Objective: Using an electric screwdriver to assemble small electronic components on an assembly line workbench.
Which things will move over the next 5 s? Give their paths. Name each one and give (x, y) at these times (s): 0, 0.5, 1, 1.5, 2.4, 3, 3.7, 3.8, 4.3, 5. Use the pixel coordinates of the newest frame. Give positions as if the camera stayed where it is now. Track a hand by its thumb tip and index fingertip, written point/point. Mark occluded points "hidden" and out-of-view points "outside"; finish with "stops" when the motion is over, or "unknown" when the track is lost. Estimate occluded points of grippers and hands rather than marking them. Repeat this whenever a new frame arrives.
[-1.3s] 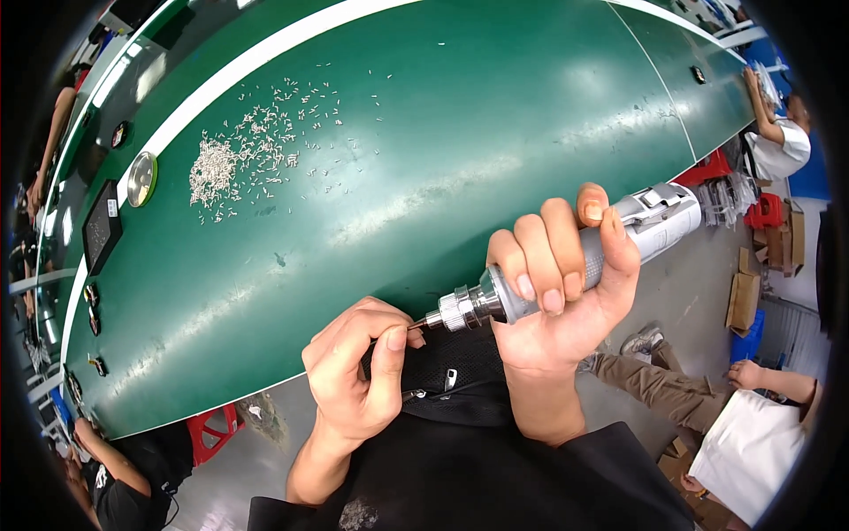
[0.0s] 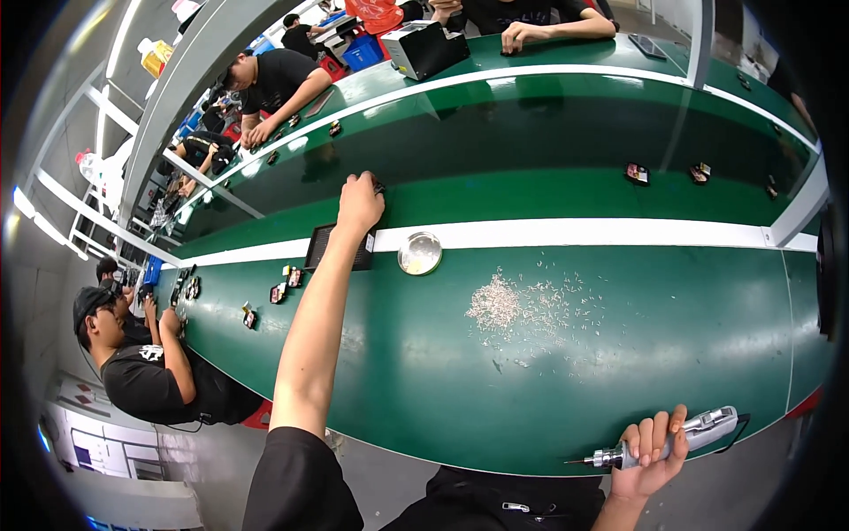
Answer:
silver-grey electric screwdriver: (659, 442) (665, 452) (653, 467) (623, 485) (670, 466) (653, 456) (658, 463) (670, 465) (671, 452) (671, 450)
small black electronic module with red label: (377, 187) (428, 217) (560, 442) (573, 453) (571, 463) (571, 462) (569, 466) (559, 460) (443, 390) (389, 348)
left hand: (379, 194)/(372, 180) (428, 238)/(426, 205) (532, 455)/(565, 431) (550, 454)/(569, 438) (534, 475)/(564, 452) (538, 475)/(563, 454) (541, 475)/(569, 454) (527, 467)/(554, 446) (439, 409)/(451, 394) (387, 368)/(389, 352)
right hand: (683, 425)/(675, 428) (687, 436)/(679, 439) (673, 454)/(665, 455) (620, 476)/(615, 477) (702, 456)/(675, 461) (672, 449)/(658, 456) (631, 485)/(636, 474) (660, 486)/(658, 475) (683, 458)/(676, 454) (680, 447)/(672, 448)

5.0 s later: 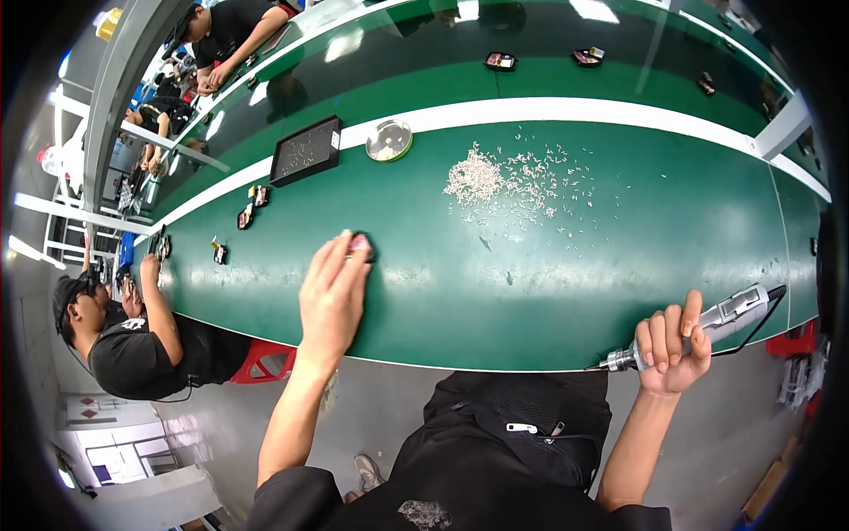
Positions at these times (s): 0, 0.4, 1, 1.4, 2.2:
silver-grey electric screwdriver: (688, 332) (688, 332) (691, 332) (691, 334) (691, 370)
small black electronic module with red label: (359, 248) (278, 233) stops
left hand: (359, 268)/(359, 247) (414, 216)/(412, 196) (429, 196)/(431, 190) (428, 235)/(427, 237) (561, 370)/(574, 382)
right hand: (698, 327)/(688, 331) (698, 324)/(686, 331) (699, 326)/(688, 331) (701, 326)/(689, 331) (752, 357)/(737, 359)

